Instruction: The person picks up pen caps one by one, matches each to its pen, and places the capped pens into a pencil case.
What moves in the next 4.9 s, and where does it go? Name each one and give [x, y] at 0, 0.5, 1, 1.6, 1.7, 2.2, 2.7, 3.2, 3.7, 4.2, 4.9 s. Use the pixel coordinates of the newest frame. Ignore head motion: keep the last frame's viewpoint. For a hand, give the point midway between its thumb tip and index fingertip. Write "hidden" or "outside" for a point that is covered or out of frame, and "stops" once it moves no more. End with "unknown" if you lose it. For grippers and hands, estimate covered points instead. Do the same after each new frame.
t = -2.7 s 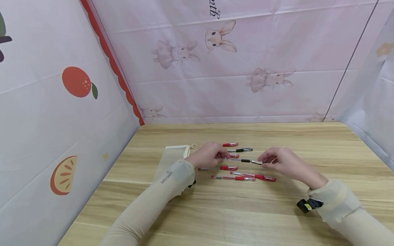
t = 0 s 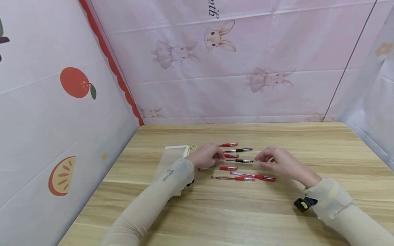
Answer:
left hand: [219, 160] [219, 161] [219, 162] [218, 161] [217, 160] [206, 154] [186, 158] [180, 163] [177, 169] [175, 170] [173, 167]
right hand: [255, 163] [258, 163] [259, 164] [259, 164] [259, 164] [256, 162] [251, 155] [240, 146] [230, 143] [222, 143] [220, 144]

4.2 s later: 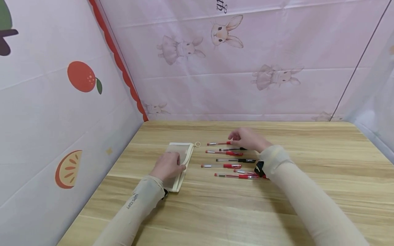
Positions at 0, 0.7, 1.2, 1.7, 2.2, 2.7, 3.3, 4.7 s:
cream mesh pencil case: [179, 166] [178, 162] [180, 160] [181, 162] [182, 161] [182, 163] [184, 164] [187, 161]
red gel pen: [224, 143] [224, 143] [224, 143] [224, 142] [226, 135] [224, 135] [210, 140] [194, 151]
left hand: [179, 166] [177, 164] [177, 161] [176, 158] [177, 155] [179, 153] [180, 152] [181, 150]
right hand: [227, 141] [224, 141] [223, 142] [224, 143] [225, 138] [221, 134] [206, 137] [190, 143]

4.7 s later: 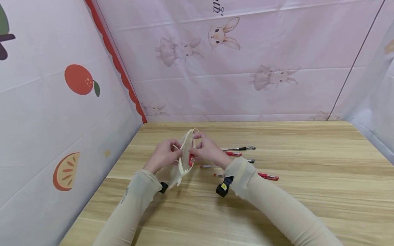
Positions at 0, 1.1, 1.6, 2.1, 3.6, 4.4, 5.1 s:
right hand: [188, 144] [198, 142] [206, 140] [218, 138] [232, 146] [233, 147] [234, 149]

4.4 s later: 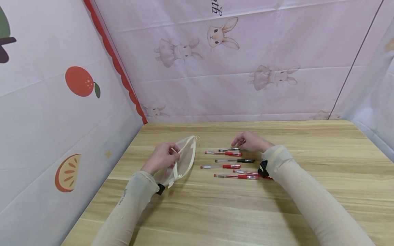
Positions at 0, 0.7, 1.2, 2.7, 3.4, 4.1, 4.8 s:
black gel pen: [236, 149] [236, 149] [237, 147] [243, 147] [235, 144] [219, 146] [208, 146]
right hand: [233, 147] [234, 149] [235, 148] [237, 144] [230, 141] [215, 139] [205, 139]

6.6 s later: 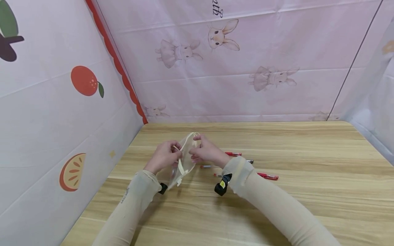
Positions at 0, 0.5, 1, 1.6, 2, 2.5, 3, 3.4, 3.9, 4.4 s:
right hand: [189, 145] [190, 145] [194, 145] [203, 144] [210, 144] [218, 146] [220, 151] stops

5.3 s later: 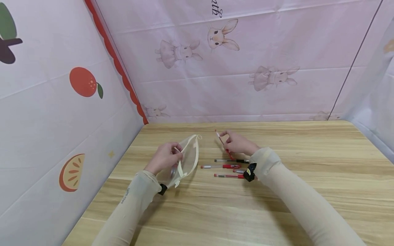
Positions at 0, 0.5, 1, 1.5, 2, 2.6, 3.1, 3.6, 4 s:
red gel pen: [225, 146] [220, 145] [210, 147] [202, 150] [198, 152] [194, 154] [193, 153] hidden hidden
right hand: [219, 141] [214, 140] [206, 141] [198, 144] [195, 147] [192, 149] stops

